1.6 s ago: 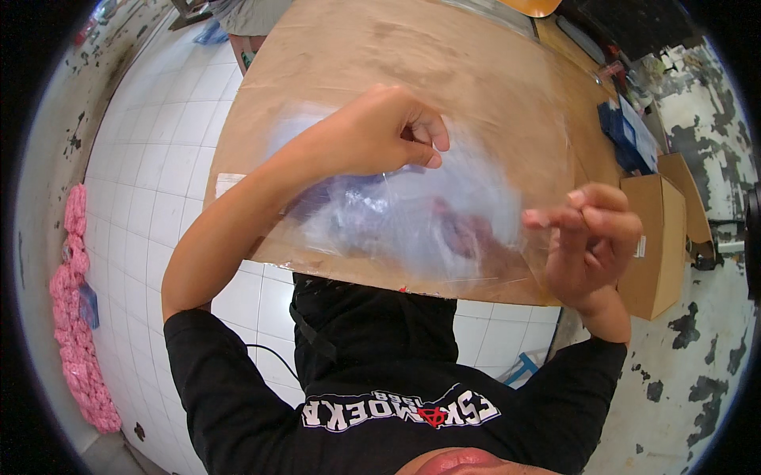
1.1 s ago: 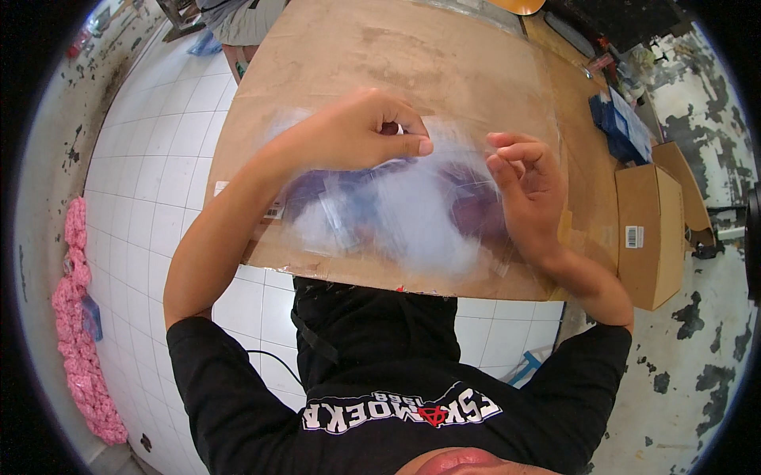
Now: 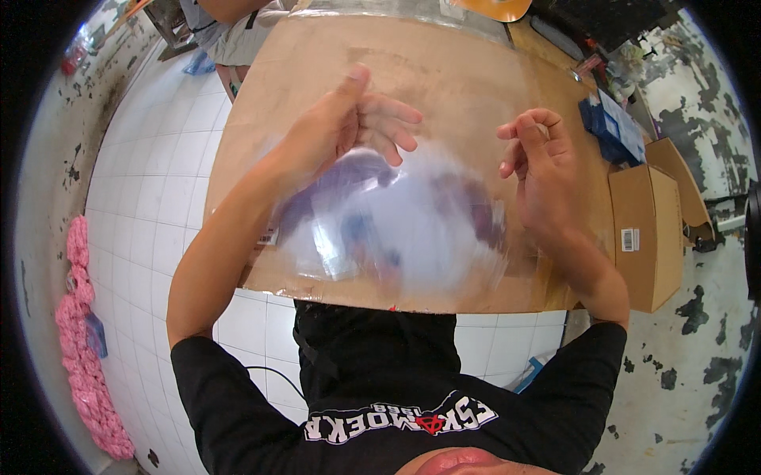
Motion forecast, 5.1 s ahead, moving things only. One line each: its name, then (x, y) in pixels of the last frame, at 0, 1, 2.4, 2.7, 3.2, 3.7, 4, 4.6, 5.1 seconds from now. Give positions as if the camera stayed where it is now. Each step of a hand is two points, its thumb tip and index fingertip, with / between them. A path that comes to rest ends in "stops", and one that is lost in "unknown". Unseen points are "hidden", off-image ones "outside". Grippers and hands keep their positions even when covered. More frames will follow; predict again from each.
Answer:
clear plastic sheet: (446, 145) (442, 140) (348, 83) stops
left hand: (382, 80)/(417, 124) (391, 115)/(391, 118) (292, 70)/(294, 92) (289, 69)/(291, 90) (288, 76)/(289, 92) stops
right hand: (527, 118)/(524, 118) (502, 120)/(491, 120) (395, 54)/(398, 69) stops

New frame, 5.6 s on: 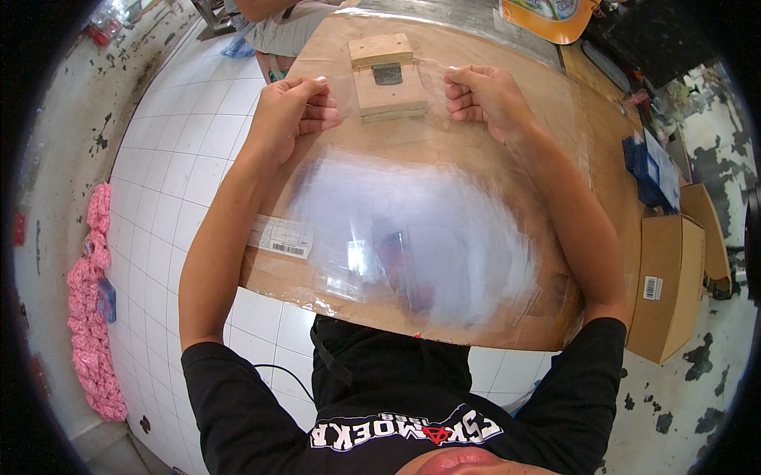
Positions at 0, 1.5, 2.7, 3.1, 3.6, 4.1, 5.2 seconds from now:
clear plastic sheet: (390, 96) (489, 212) (484, 180) (482, 199) (473, 171) (496, 195) (475, 196)
left hand: (324, 77)/(327, 90) (458, 214)/(458, 192) (439, 124)/(442, 128) (450, 160)/(440, 172) (403, 87)/(399, 119) (458, 152)/(448, 146) (407, 199)/(399, 158)
right hand: (451, 72)/(447, 83) (510, 204)/(521, 200) (534, 181)/(523, 185) (519, 205)/(515, 208) (547, 196)/(541, 196) (538, 204)/(534, 205) (549, 202)/(537, 200)

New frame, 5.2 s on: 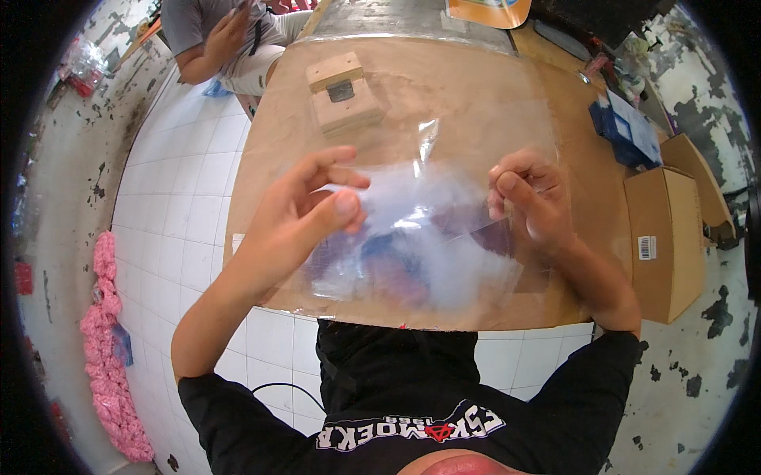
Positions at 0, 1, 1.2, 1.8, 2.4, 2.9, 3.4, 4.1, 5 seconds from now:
clear plastic sheet: (430, 184) (450, 155) (445, 155) (446, 155) (445, 155) (442, 157) (451, 163) (496, 177) (631, 129)
clear plastic sheet: hidden hidden hidden hidden hidden hidden hidden (404, 188) (427, 197)
left hand: (354, 193)/(353, 163) (395, 143)/(394, 113) (402, 153)/(389, 112) (414, 167)/(375, 102) (385, 137)/(381, 121) (384, 132)/(387, 139) (390, 140)/(390, 151) (383, 157)/(385, 159) (390, 172)/(394, 174)
right hand: (503, 176)/(492, 176) (505, 147)/(491, 148) (508, 145)/(495, 144) (504, 156)/(492, 153) (517, 145)/(504, 144) (502, 151)/(493, 147) (526, 135)/(499, 148) (510, 143)/(500, 149) (616, 134)/(603, 73)

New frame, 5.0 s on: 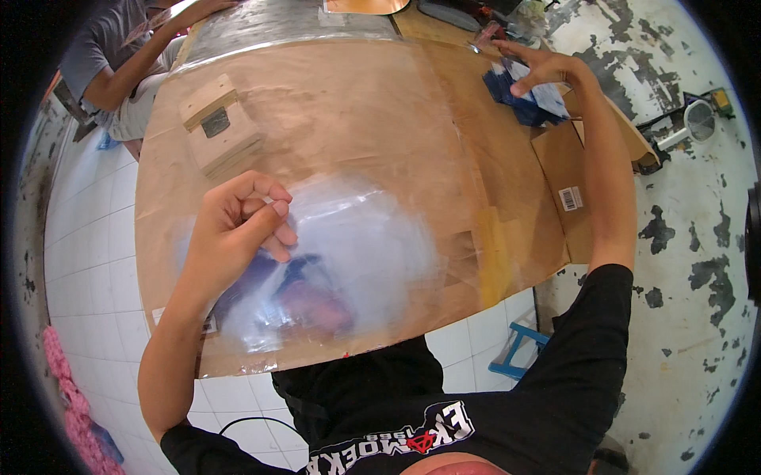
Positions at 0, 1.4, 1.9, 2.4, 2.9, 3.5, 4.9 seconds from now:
clear plastic sheet: (327, 220) (328, 216) (330, 215) (331, 215) (327, 216) (332, 214) (317, 168)
left hand: (282, 204)/(287, 204) (287, 202)/(290, 204) (287, 201)/(291, 204) (289, 202)/(292, 204) (286, 203)/(289, 207) (292, 198)/(297, 200) (184, 153)/(243, 164)
right hand: (516, 99)/(495, 41) (518, 102)/(487, 42) (530, 111)/(505, 54) (531, 112)/(517, 53) (524, 105)/(507, 59) (500, 39)/outside (382, 117)/(372, 120)

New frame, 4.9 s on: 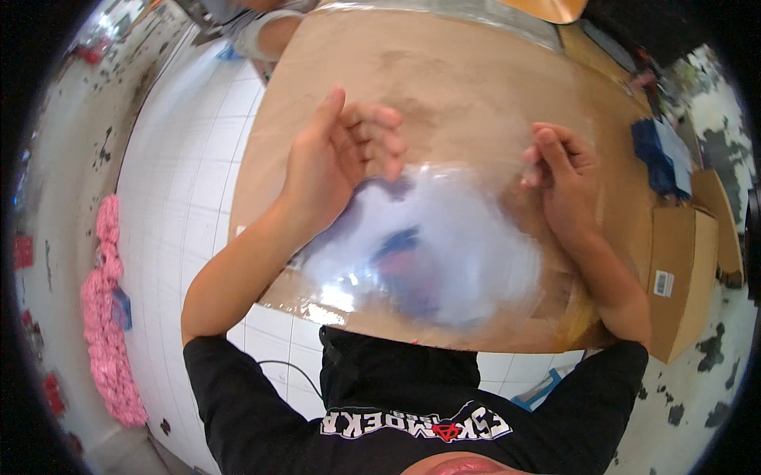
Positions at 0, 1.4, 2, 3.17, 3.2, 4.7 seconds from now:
clear plastic sheet: (464, 154) (461, 158) (461, 152) (460, 196) (461, 196) (470, 157)
left hand: (331, 88)/(394, 122) (388, 115)/(389, 128) (395, 118)/(398, 127) (427, 168)/(426, 170) (428, 168)/(425, 171) (397, 121)/(403, 124)
right hand: (544, 132)/(532, 130) (582, 133)/(527, 142) (541, 138)/(526, 138) (499, 179)/(496, 177) (499, 179)/(496, 179) (549, 135)/(528, 133)

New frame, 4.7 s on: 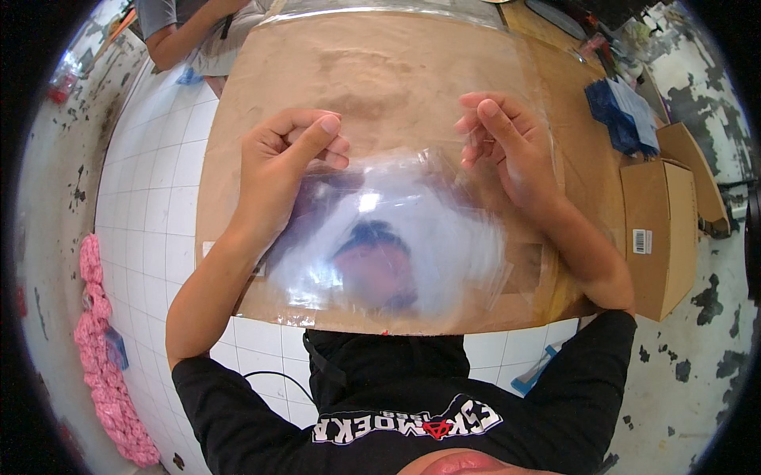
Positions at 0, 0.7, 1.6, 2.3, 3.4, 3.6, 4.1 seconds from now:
clear plastic sheet: (404, 142) (342, 122) (318, 101) stops
left hand: (327, 120)/(337, 122) (271, 114)/(283, 139) (256, 93)/(262, 115) (253, 96)/(260, 114) (250, 97)/(258, 115) (250, 97)/(258, 114) (240, 95)/(246, 102)
right hand: (482, 106)/(462, 109) (401, 70)/(408, 92) (373, 56)/(380, 74) (378, 59)/(378, 73) (382, 55)/(383, 71) unknown

